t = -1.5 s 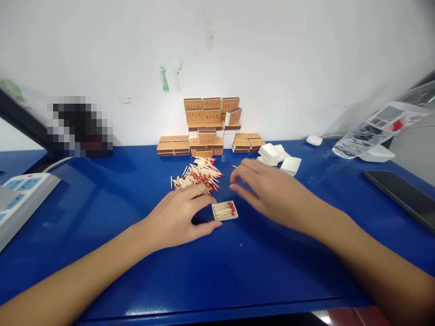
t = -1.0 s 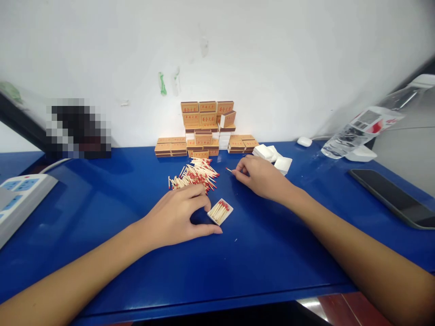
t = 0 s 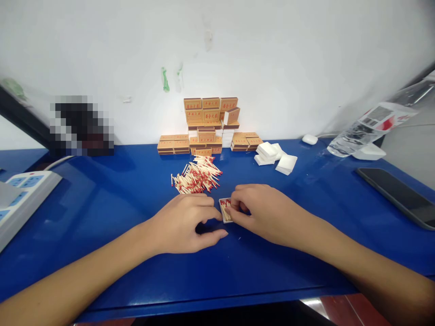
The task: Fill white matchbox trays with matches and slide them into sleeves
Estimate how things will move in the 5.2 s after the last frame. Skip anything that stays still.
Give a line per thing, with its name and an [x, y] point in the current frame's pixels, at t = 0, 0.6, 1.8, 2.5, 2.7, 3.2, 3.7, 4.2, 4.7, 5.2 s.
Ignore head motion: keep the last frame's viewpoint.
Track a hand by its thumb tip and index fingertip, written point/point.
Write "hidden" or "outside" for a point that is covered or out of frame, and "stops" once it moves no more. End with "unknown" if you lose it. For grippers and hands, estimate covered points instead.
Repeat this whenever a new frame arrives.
white matchbox tray: [228, 210] [228, 211] [223, 208] [222, 205] [221, 203] [221, 201] [222, 210] stops
small bunch of matches: hidden hidden hidden hidden hidden hidden [212, 166] [226, 178] [231, 180] [231, 186]
left hand: [225, 232]/[221, 227] [225, 231]/[219, 227] [226, 227]/[215, 206] [218, 214]/[216, 200] [217, 210]/[215, 197] [216, 209]/[217, 197] [218, 218]/[217, 204] stops
right hand: [228, 206]/[243, 218] [229, 208]/[242, 219] [231, 193]/[251, 208] [234, 214]/[231, 200] [233, 215]/[227, 197] [232, 211]/[229, 195] [217, 169]/[218, 169] [232, 180]/[235, 180] [232, 181]/[238, 180] [233, 189]/[237, 188]

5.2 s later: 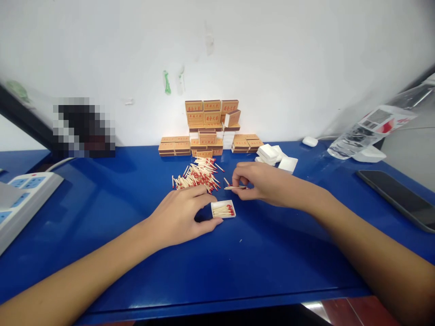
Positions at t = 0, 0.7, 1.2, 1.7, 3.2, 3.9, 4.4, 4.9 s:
small bunch of matches: [232, 187] [227, 200] [222, 208] [223, 207] hidden hidden hidden hidden
right hand: [234, 191]/[238, 190] [234, 196]/[236, 198] [226, 206]/[231, 209] [230, 203]/[231, 206] [224, 197]/[229, 199] [244, 194]/[247, 196] [231, 198]/[232, 202] [232, 196]/[233, 200]

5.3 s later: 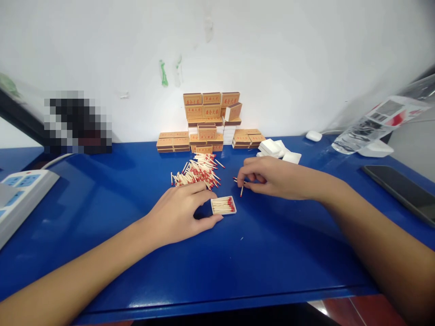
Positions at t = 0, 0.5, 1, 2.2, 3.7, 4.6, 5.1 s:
red-tipped match: [242, 189] [240, 188] [234, 186] [223, 202] hidden hidden hidden
left hand: [219, 214]/[217, 201] [219, 214]/[217, 202] [219, 215]/[217, 201] [218, 215]/[217, 201] [226, 222]/[213, 208] stops
right hand: [249, 185]/[241, 188] [240, 188]/[248, 192] [241, 185]/[243, 188] [226, 200]/[230, 201] [227, 207]/[236, 216] [236, 205]/[233, 215] [238, 205]/[233, 217]

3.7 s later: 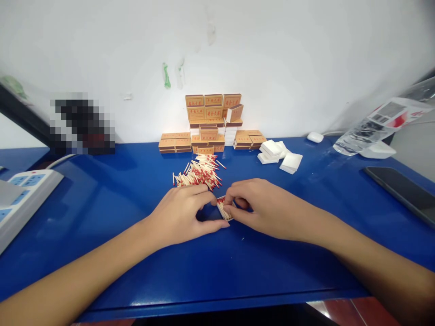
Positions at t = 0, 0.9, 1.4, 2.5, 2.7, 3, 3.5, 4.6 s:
red-tipped match: [221, 164] [221, 164] [221, 164] [221, 164] [221, 164] [221, 164] [221, 164] [224, 200]
left hand: [228, 222]/[215, 209] [226, 223]/[220, 198] [225, 222]/[221, 201] [230, 224]/[217, 198] [231, 223]/[216, 201] [230, 225]/[215, 202] [237, 231]/[215, 199] [221, 208]/[216, 197]
right hand: [229, 207]/[238, 216] [238, 206]/[235, 215] [240, 205]/[235, 217] [246, 205]/[234, 218] [244, 210]/[231, 225] [236, 207]/[233, 217] [227, 172]/[236, 183] [233, 200]/[237, 205]

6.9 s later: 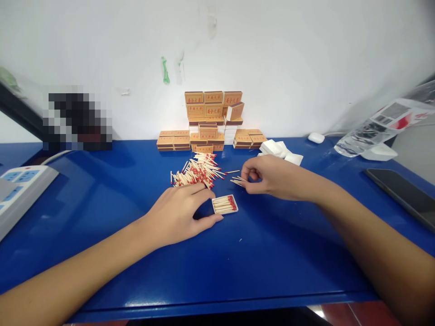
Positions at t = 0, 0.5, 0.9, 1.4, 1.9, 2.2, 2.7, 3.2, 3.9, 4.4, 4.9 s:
small bunch of matches: [239, 182] [223, 205] stops
right hand: [245, 187]/[248, 187] [233, 208]/[236, 210] [235, 207]/[240, 210] [229, 205]/[236, 208] [225, 205]/[228, 208] [225, 210]/[230, 213] [227, 212]/[230, 217] [233, 203]/[234, 207] [240, 205]/[241, 208] [233, 203]/[236, 207] [228, 203]/[235, 207]

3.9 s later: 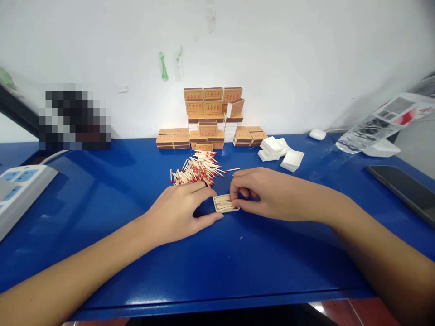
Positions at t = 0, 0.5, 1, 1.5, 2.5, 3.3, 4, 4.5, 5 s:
small bunch of matches: [227, 202] [225, 202] [225, 201] [226, 200] [242, 181] [239, 184] [225, 203] hidden hidden
right hand: [240, 202]/[242, 206] [233, 200]/[237, 204] [228, 201]/[236, 204] [235, 200]/[238, 203] [242, 172]/[244, 174] [241, 187]/[247, 186] [225, 207]/[229, 208] [231, 184]/[232, 188] [238, 170]/[239, 172]

